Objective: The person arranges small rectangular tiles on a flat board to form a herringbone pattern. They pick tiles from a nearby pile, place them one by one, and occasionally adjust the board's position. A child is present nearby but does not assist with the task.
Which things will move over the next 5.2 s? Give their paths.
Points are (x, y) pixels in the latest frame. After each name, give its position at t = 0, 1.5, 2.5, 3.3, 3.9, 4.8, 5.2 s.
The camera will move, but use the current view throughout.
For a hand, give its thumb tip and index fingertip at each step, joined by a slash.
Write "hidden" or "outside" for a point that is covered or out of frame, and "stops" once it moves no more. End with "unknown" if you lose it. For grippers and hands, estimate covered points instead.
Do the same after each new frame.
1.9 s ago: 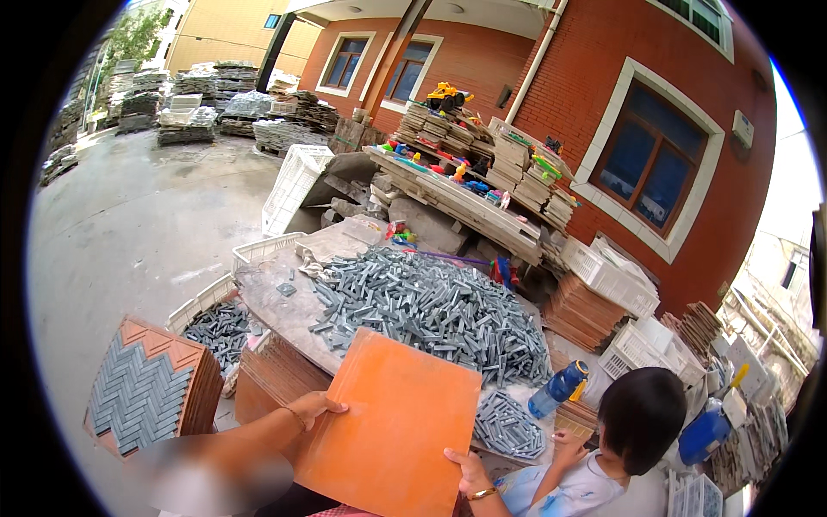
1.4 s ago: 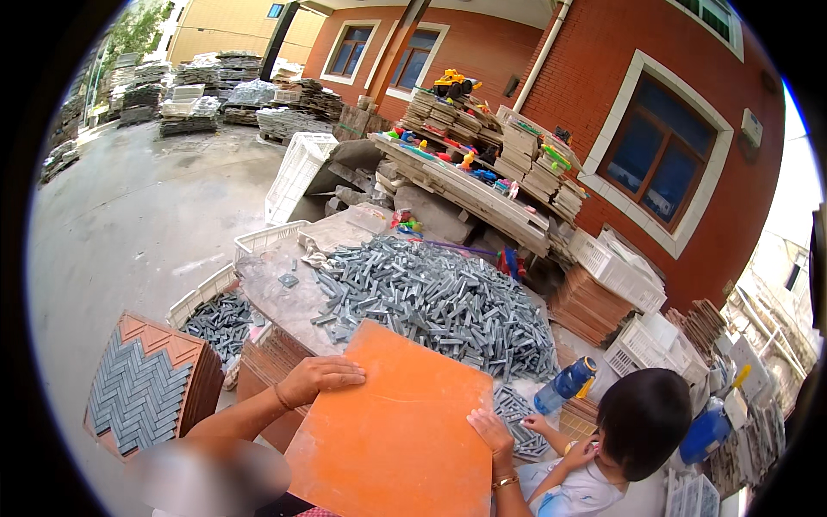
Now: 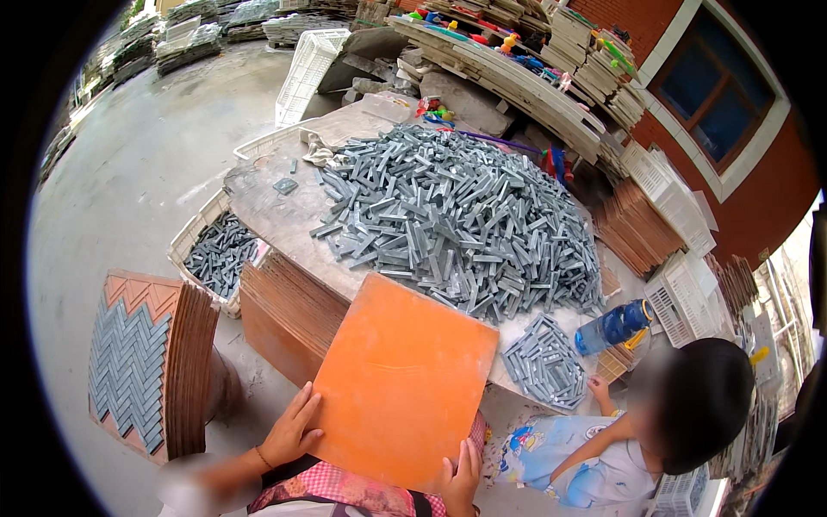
empty orange herringbone mold board: (402, 380) (482, 205) (478, 212) stops
left hand: (325, 437)/(318, 396) (405, 229)/(398, 221) unknown
right hand: (449, 459)/(469, 442) (524, 284)/(537, 274) (399, 384)/(429, 346) (465, 425)/(476, 404) (477, 437)/(480, 420) (459, 454)/(461, 444) (457, 457)/(459, 447)

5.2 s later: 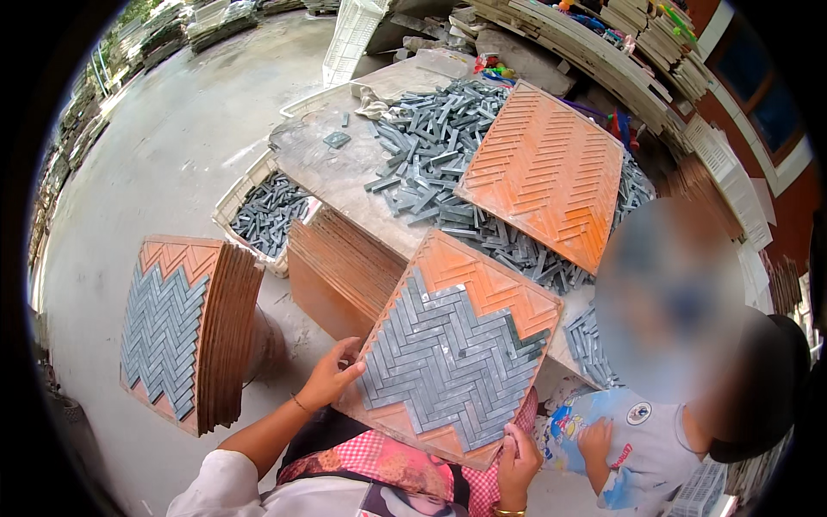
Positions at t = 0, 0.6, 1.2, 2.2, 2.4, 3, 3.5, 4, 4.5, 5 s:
small gray rectangular tile: hidden hidden hidden (566, 348) (558, 344) (549, 409) (513, 448) (480, 448) (471, 452) hidden
left hand: (361, 366)/(356, 341) (420, 439)/(435, 396) (475, 409)/(490, 363) (503, 380)/(518, 340) (504, 381)/(519, 339) stops
right hand: (504, 436)/(508, 425) (473, 433)/(513, 408) (536, 383)/(541, 373) (558, 350)/(566, 344) (555, 349)/(565, 344) (557, 411)/(546, 399) (507, 450)/(510, 438) (493, 455)/(495, 444) (500, 443)/(505, 437) (551, 365)/(559, 355)

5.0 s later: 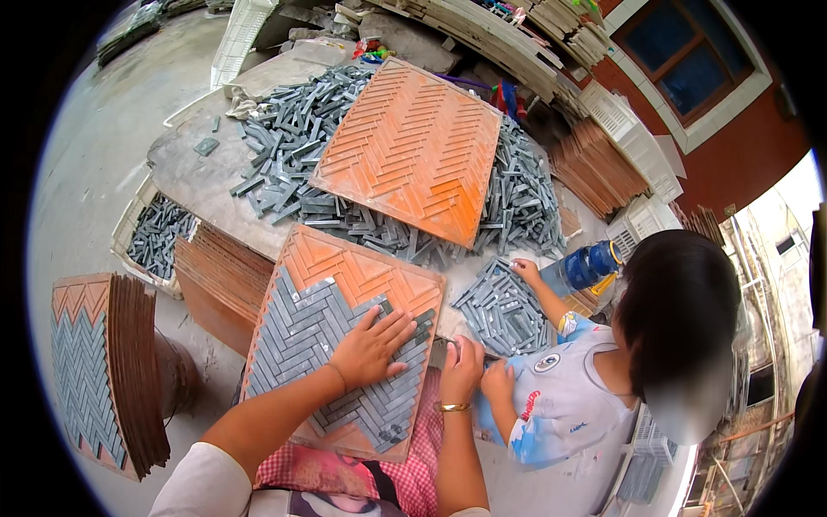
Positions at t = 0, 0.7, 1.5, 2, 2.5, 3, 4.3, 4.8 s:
orange mold board with gray herringbone tiles: (344, 344) hidden hidden (341, 342) (340, 342) (342, 340) (331, 345) (317, 346)
small gray rectangular tile: hidden hidden (473, 280) (447, 362) (378, 444) (348, 434) hidden hidden
small gray rectangular tile: hidden hidden hidden hidden hidden hidden (435, 260) (314, 427)
right hand: (451, 346)/(457, 335) (455, 311)/(468, 286) (473, 281)/(471, 275) (456, 355)/(449, 350) (374, 447)/(378, 435) (360, 439)/(353, 430) (422, 269)/(427, 270) (322, 429)/(317, 419)

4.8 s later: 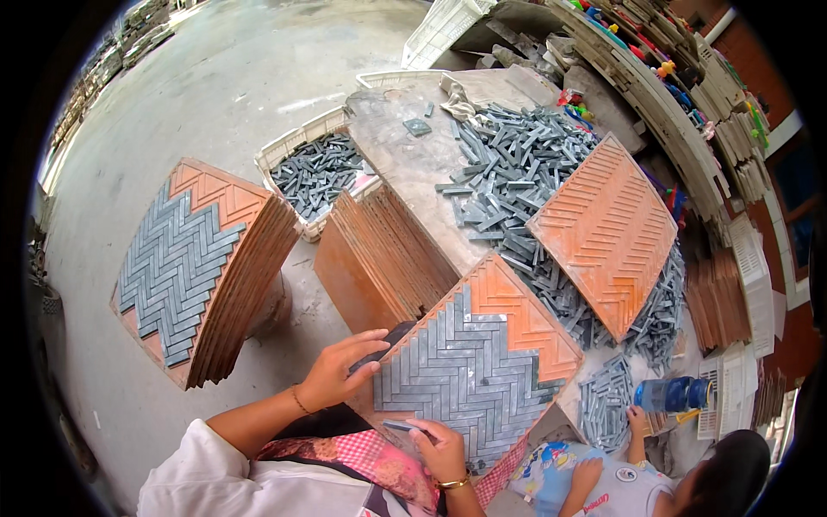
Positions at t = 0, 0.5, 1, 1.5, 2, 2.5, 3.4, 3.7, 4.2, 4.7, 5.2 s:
empty orange herringbone mold board: (606, 233) (606, 233) (606, 233) (607, 227) (612, 201) stops
small gray rectangular tile: (404, 428) (392, 417) (390, 414) hidden hidden hidden hidden hidden hidden hidden hidden
small gray rectangular tile: hidden hidden hidden hidden (560, 284) (553, 294) (477, 293) (474, 306) hidden hidden hidden
small gray rectangular tile: hidden hidden hidden hidden hidden hidden hidden hidden (535, 279) (547, 315) (498, 315)
left hand: (375, 366)/(384, 345) (367, 381)/(378, 366) (377, 393)/(390, 383) (473, 319)/(483, 308) (475, 324)/(482, 312) (470, 322)/(482, 311) (455, 304)/(471, 270) (466, 312)/(473, 281) stops
right hand: (411, 433)/(410, 422) (407, 427)/(406, 415) (396, 422)/(400, 414) (581, 291)/(575, 287) (551, 286)/(562, 286) (557, 302)/(549, 295) (471, 314)/(481, 302) (480, 312)/(484, 301) (526, 281)/(530, 276) (546, 326)/(537, 310) (511, 321)/(511, 307)

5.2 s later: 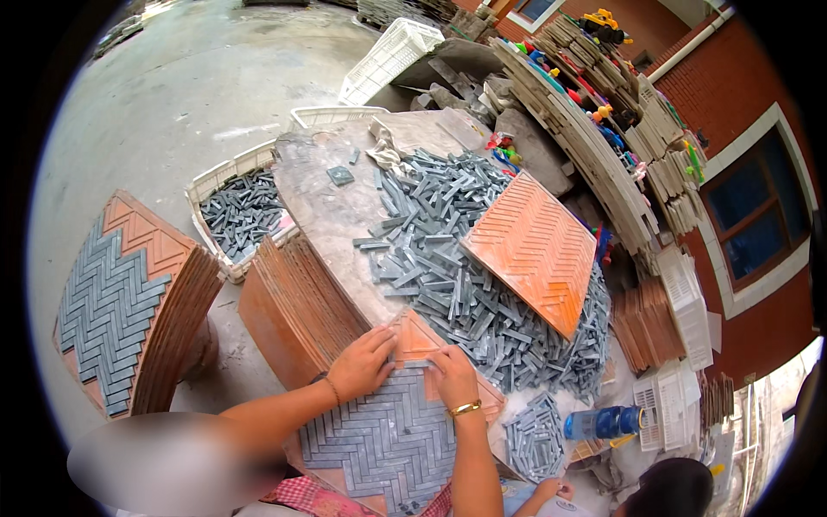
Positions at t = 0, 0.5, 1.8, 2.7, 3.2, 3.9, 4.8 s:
small gray rectangular tile: (417, 364) (457, 375) (436, 369) hidden hidden hidden hidden
small gray rectangular tile: hidden hidden hidden (466, 317) (492, 395) (455, 408) (451, 396)
right hand: (431, 370)/(430, 357) (462, 385)/(466, 374) (432, 368)/(436, 368) (454, 319)/(463, 316) (491, 405)/(495, 404) (451, 416)/(462, 415) (449, 396)/(454, 391)

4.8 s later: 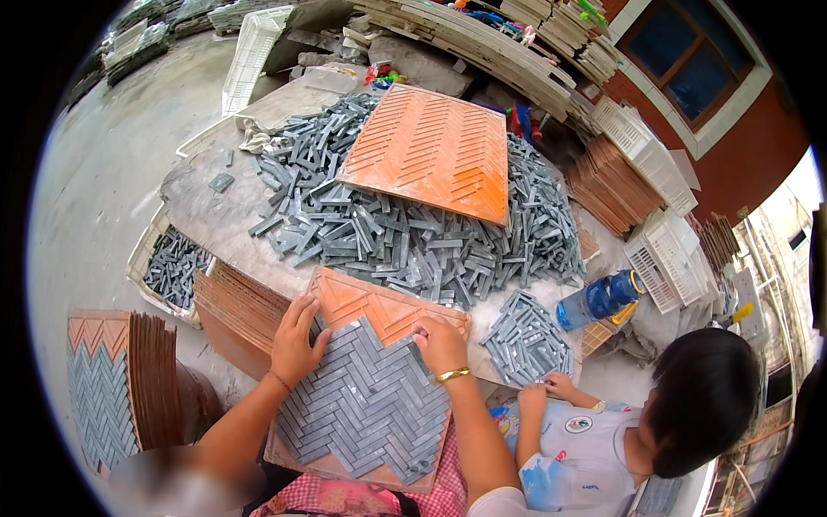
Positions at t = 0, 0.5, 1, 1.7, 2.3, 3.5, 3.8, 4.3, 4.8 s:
right hand: (416, 337)/(418, 329) (415, 340)/(418, 331) (416, 337)/(416, 331) (428, 346)/(431, 347) (467, 325)/(469, 323) (458, 440)/(458, 437) (452, 440)/(455, 438) (455, 440)/(458, 438) (458, 421)/(456, 409)

